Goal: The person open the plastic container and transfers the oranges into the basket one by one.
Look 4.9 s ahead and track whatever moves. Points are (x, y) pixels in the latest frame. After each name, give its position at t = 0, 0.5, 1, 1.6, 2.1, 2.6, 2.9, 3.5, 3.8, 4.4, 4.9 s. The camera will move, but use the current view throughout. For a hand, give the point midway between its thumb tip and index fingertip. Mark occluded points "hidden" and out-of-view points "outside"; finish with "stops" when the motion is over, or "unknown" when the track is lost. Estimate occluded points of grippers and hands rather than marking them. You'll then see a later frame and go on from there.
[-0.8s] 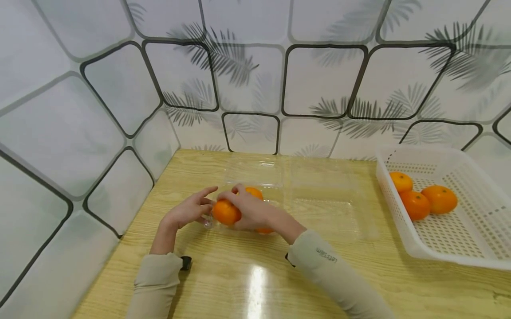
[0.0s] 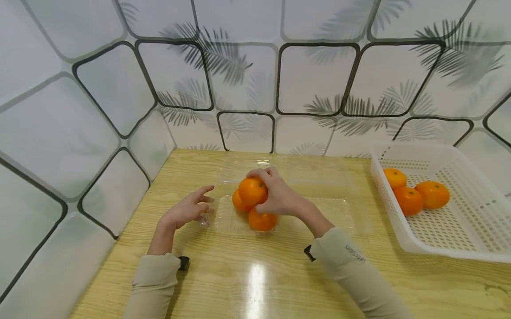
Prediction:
orange: (252, 191) (279, 177) (315, 164) (388, 139) (422, 141) (423, 155) (420, 162) (422, 166) (422, 170) stops
right hand: (253, 192) (278, 179) (311, 166) (377, 140) (410, 141) (417, 157) (414, 163) (417, 166) (414, 172) (409, 174) (409, 174)

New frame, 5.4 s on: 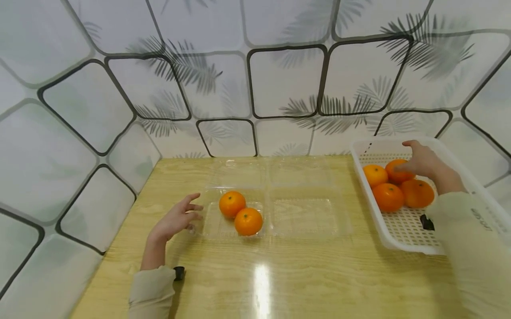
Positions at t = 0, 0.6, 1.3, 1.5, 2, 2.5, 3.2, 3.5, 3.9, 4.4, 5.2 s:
right hand: (398, 156) (379, 142) (330, 169) (317, 179) (303, 189) (301, 191) (290, 197) (287, 199) (282, 202) (274, 210) (252, 217)

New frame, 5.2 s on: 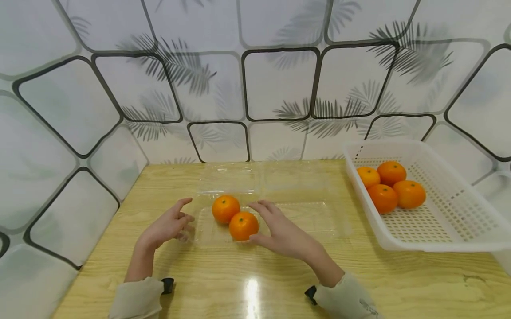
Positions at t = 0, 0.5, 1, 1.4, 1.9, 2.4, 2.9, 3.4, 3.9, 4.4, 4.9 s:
orange: (244, 226) (244, 226) (244, 226) (244, 226) (244, 226) (237, 221) (236, 219) (235, 216) (235, 214) stops
right hand: (249, 219) (233, 224) (229, 222) (229, 217) (228, 218) (228, 219) (226, 220) (222, 220) (227, 215) (232, 215) (228, 212)

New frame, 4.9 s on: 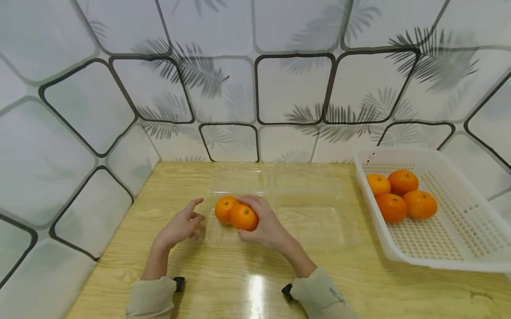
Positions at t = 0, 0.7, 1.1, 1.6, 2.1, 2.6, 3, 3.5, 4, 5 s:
orange: (244, 217) (246, 212) (258, 193) (272, 180) (301, 159) (342, 155) (365, 161) (389, 165) (407, 172) (412, 205)
right hand: (237, 216) (239, 212) (252, 195) (266, 180) (294, 159) (334, 156) (359, 160) (383, 164) (400, 168) (403, 202)

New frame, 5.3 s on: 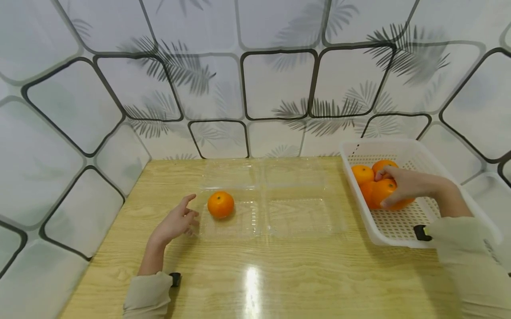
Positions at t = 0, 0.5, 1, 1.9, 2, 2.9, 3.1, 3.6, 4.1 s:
orange: (384, 192) (379, 193) (380, 204) (381, 217) (382, 217) (383, 219) (384, 218) (387, 223) (387, 223)
right hand: (377, 192) (374, 198) (376, 210) (372, 222) (373, 222) (378, 219) (380, 218) (382, 209) (365, 194)

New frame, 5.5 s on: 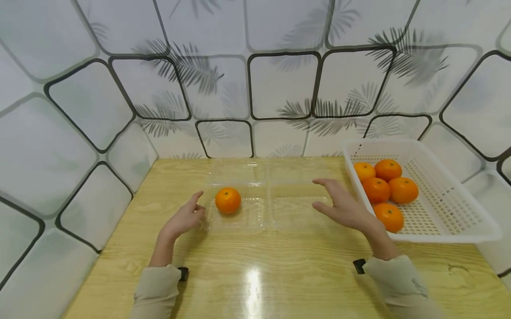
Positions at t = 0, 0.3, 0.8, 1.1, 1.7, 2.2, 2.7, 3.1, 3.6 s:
right hand: (313, 192) (305, 192) (305, 197) (303, 198) (301, 198) (276, 201) (251, 198) (241, 194) (226, 195)

